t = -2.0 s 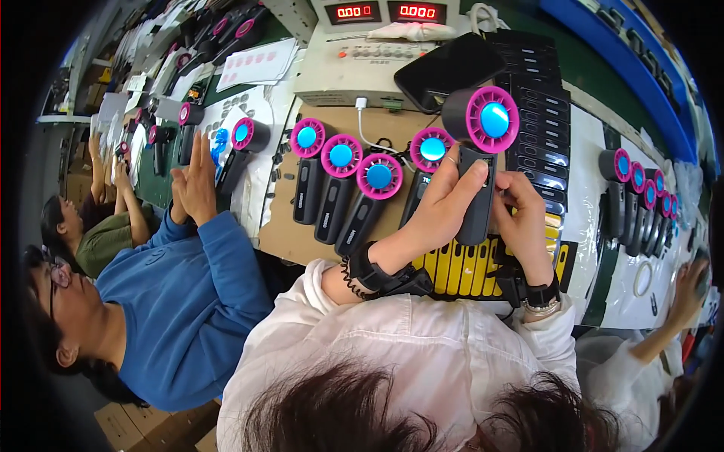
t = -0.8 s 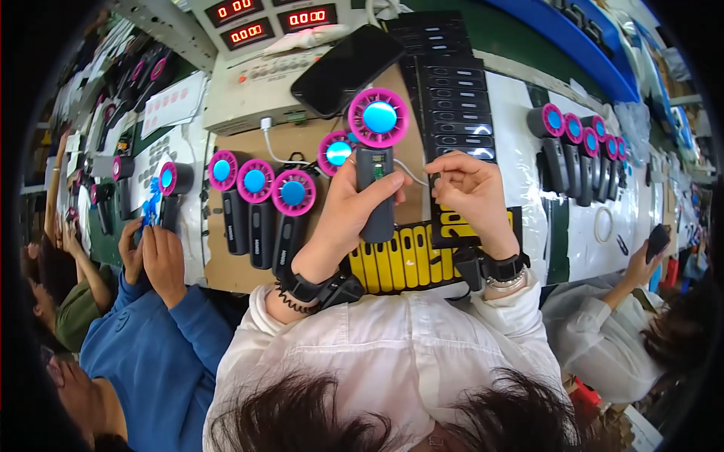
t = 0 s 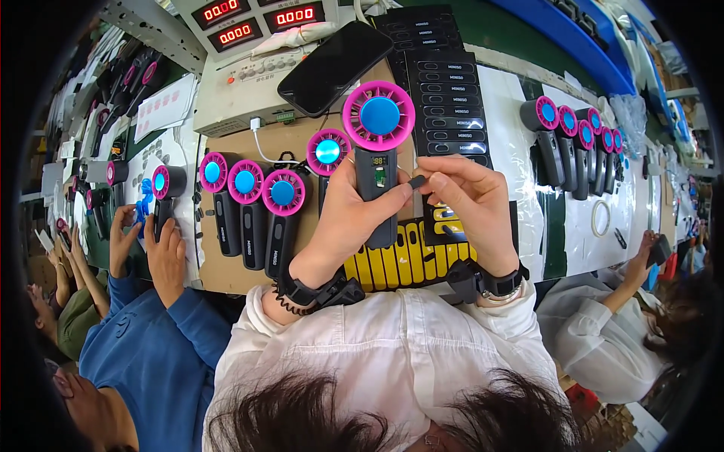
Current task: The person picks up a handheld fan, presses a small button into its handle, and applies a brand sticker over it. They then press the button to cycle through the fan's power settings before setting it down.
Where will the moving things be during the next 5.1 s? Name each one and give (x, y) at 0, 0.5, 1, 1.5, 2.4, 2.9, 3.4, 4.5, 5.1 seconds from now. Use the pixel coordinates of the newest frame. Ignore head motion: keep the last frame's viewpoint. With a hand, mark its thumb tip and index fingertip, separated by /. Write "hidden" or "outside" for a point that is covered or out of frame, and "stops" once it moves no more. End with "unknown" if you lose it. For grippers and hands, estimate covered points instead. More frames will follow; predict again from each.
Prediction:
black handheld fan with pink and blue head: (377, 158) (376, 155) (400, 159) (401, 162) (400, 163) (403, 163) (404, 163) (414, 174) (412, 172)
small dark gray button: (417, 181) (416, 182) (416, 177) (405, 176) (401, 176) (404, 181) (405, 183) (412, 188) (396, 185)
left hand: (409, 188)/(392, 159) (410, 183)/(392, 158) (419, 207)/(411, 161) (422, 209)/(416, 164) (416, 209)/(411, 164) (411, 200)/(415, 165) (412, 195)/(418, 164) (405, 178)/(421, 167) (402, 177)/(419, 164)
right hand: (431, 179)/(422, 162) (425, 191)/(415, 175) (429, 181)/(420, 171) (416, 180)/(409, 170) (418, 185)/(409, 164) (428, 192)/(415, 165) (425, 189)/(446, 116) (419, 187)/(439, 123) (411, 189)/(441, 116)

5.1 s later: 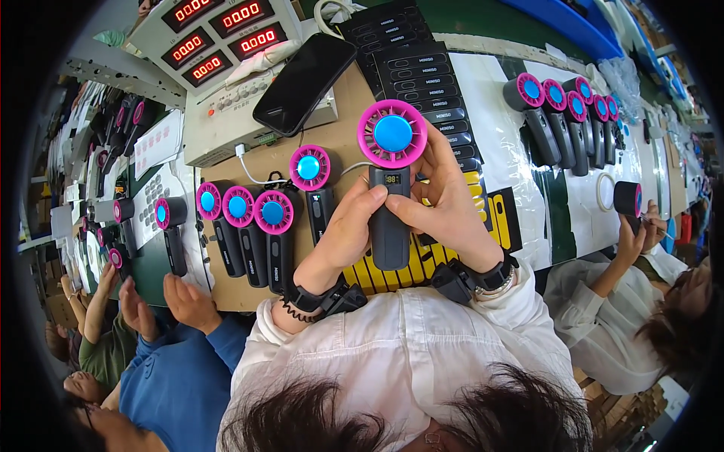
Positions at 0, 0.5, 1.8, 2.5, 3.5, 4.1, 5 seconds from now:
black handheld fan with pink and blue head: (390, 176) (362, 174) (368, 173) (373, 166) (381, 165) (392, 162) (395, 162)
small dark gray button: (377, 191) (363, 190) hidden hidden (382, 181) (395, 179) (398, 176)
black MINISO brand sticker: hidden (449, 178) (449, 178) hidden (465, 184) (485, 142) (438, 175)
left hand: (379, 183)/(399, 167) (361, 182)/(385, 172) (373, 177)/(380, 167) (377, 180)/(383, 161) (397, 181)/(402, 163) (409, 180)/(412, 165) (410, 178)/(412, 167)
right hand: (389, 194)/(412, 115) (478, 168)/(485, 127) (457, 203)/(460, 181) (435, 200)/(438, 184) (454, 185)/(453, 175) (482, 166)/(484, 144) (454, 190)/(448, 178)

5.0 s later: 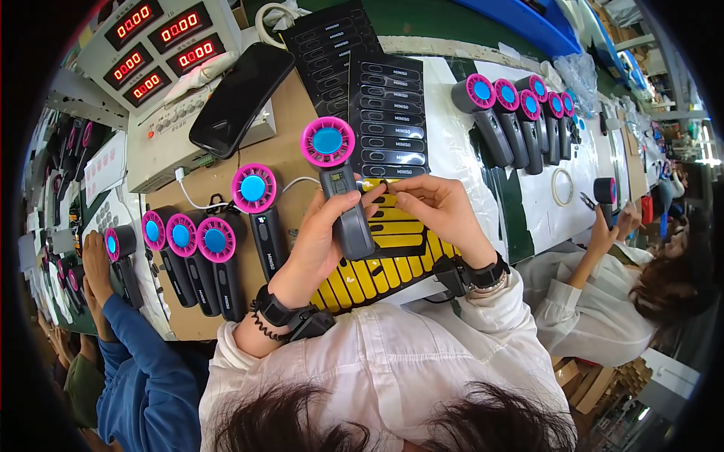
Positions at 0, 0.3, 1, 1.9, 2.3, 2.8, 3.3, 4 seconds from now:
black handheld fan with pink and blue head: (336, 176) (342, 177) (331, 172) (297, 162) (298, 166) (299, 167) stops
black MINISO brand sticker: (382, 186) (381, 187) (403, 183) (329, 187) (325, 187) hidden hidden (316, 179)
left hand: (353, 194)/(355, 180) (357, 194)/(359, 181) (315, 170)/(350, 167) (257, 177)/(312, 137) (258, 182)/(310, 136) unknown
right hand: (400, 201)/(394, 189) (400, 200)/(393, 188) (416, 198)/(408, 183) (353, 210)/(348, 191) (350, 210)/(342, 192) unknown

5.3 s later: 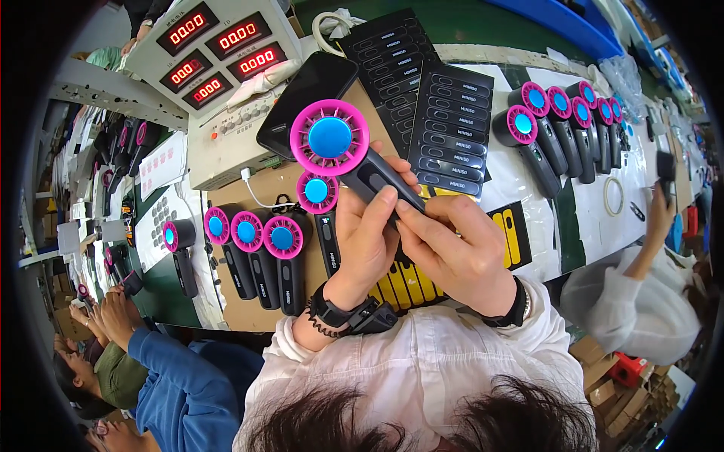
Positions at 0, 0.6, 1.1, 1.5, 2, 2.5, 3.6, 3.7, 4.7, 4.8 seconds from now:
black handheld fan with pink and blue head: (359, 167) (347, 166) (351, 163) (357, 163) (359, 159) (361, 158) (360, 161) (365, 162) (396, 178) (398, 180)
black MINISO brand sticker: (384, 189) (378, 192) (382, 195) (383, 194) (382, 189) (384, 186) (380, 193) (384, 194) (405, 214) (406, 216)
left hand: (386, 185)/(371, 142) (387, 194)/(364, 140) (390, 202)/(372, 140) (391, 205)/(380, 141) (391, 201)/(381, 140) (391, 197)/(385, 141) (393, 208)/(385, 141) (395, 211)/(389, 142) (428, 229)/(414, 156) (430, 231)/(413, 156)
right hand: (413, 224)/(406, 206) (416, 244)/(424, 219) (407, 258)/(424, 215) (400, 260)/(423, 192) (406, 261)/(420, 210) (408, 252)/(417, 208) (428, 234)/(422, 171) (421, 234)/(417, 172) (420, 201)/(421, 132) (414, 198)/(420, 128)

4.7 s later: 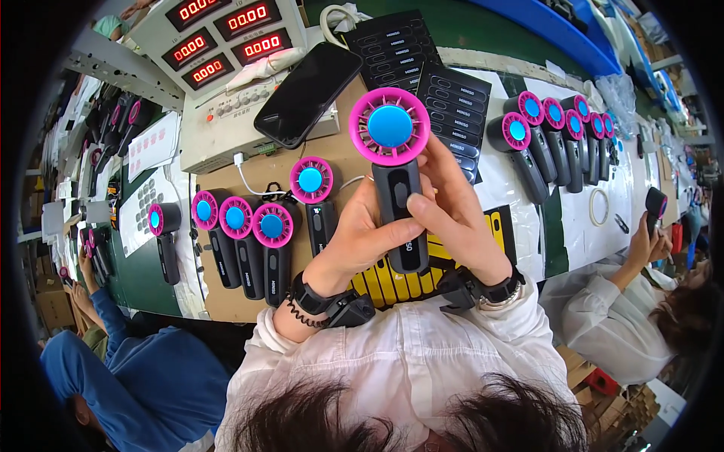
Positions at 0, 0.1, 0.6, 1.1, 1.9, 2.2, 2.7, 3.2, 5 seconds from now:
black handheld fan with pink and blue head: (395, 172) (397, 174) (402, 181) (400, 175) (397, 172) (395, 170) (398, 167) (428, 187) (242, 230)
black MINISO brand sticker: (402, 208) (403, 209) (405, 214) (402, 207) (396, 203) (395, 202) (400, 199) (421, 221) (248, 261)
left hand: (425, 223)/(414, 151) (426, 225)/(413, 151) (417, 213)/(417, 165) (412, 200)/(422, 176) (399, 181)/(419, 181) (398, 183)/(420, 172) (405, 189)/(424, 169) (431, 210)/(434, 191) (246, 263)/(251, 245)
right hand: (417, 196)/(423, 129) (412, 192)/(422, 125) (413, 177)/(425, 123) (434, 169)/(427, 128) (431, 172)/(427, 130) (428, 174)/(425, 132) (432, 172)/(427, 133) (441, 169)/(443, 129) (346, 256)/(328, 224)

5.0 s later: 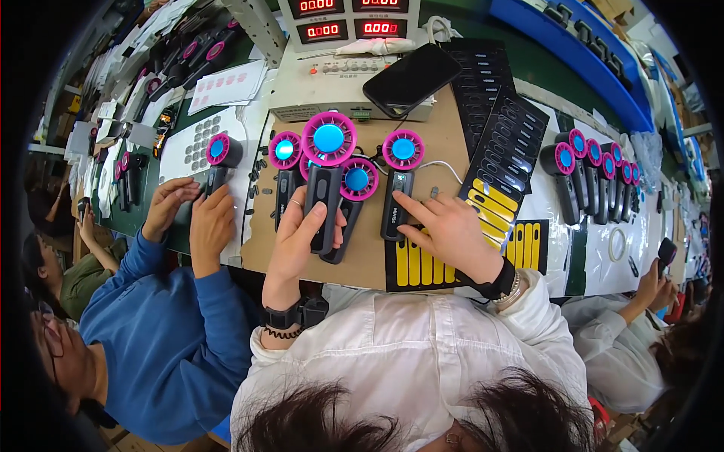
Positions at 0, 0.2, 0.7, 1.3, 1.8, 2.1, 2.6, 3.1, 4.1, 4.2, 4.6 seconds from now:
black handheld fan with pink and blue head: (326, 175) (333, 175) (348, 169) (365, 163) (371, 162) (375, 162) (372, 170) (368, 169) (378, 166) stops
black MINISO brand sticker: (321, 206) (328, 207) (341, 199) (359, 191) (363, 189) (366, 192) (360, 198) (357, 200) (368, 196) stops
left hand: (322, 205)/(327, 192) (332, 204)/(334, 185) (340, 187)/(353, 172) (361, 179)/(370, 166) (366, 178)/(376, 165) (369, 180)/(379, 163) (363, 191)/(379, 168) (360, 186)/(378, 165) (372, 186)/(383, 165) stops
right hand: (409, 228)/(403, 194) (413, 228)/(407, 194) (409, 233)/(403, 198) (423, 228)/(415, 192) (457, 219)/(448, 187) (460, 219)/(451, 187) (462, 221)/(454, 189) stops

